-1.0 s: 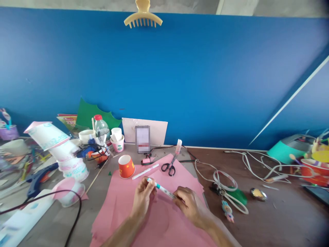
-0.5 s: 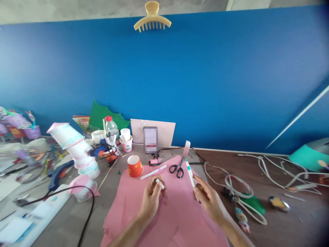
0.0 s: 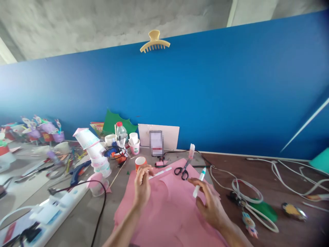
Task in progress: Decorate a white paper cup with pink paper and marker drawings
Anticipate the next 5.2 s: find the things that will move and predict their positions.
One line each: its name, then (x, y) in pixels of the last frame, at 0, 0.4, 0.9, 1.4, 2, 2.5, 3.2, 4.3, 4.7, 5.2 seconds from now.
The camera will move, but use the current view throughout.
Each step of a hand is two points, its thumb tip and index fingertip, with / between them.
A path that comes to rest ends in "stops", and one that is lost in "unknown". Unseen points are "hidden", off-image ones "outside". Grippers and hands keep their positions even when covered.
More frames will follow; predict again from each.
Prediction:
white marker with teal band: (199, 184) (188, 190) (183, 182) (211, 174) (214, 177) (213, 178) (212, 179) (197, 193) stops
red paper cup: (141, 164) (141, 164) (141, 166) (158, 175) (186, 191) (187, 196) (188, 196) (184, 198) stops
pink paper sheet: (170, 213) (170, 213) (171, 213) (178, 219) stops
left hand: (148, 169)/(152, 171) (141, 165)/(130, 158) (146, 168)/(138, 161) unknown
right hand: (199, 198)/(192, 184) (195, 209)/(182, 194) (186, 198)/(177, 186) (205, 172)/(201, 172) (211, 175)/(211, 176) (212, 175)/(211, 178) (212, 174)/(209, 177) (188, 202)/(188, 185) stops

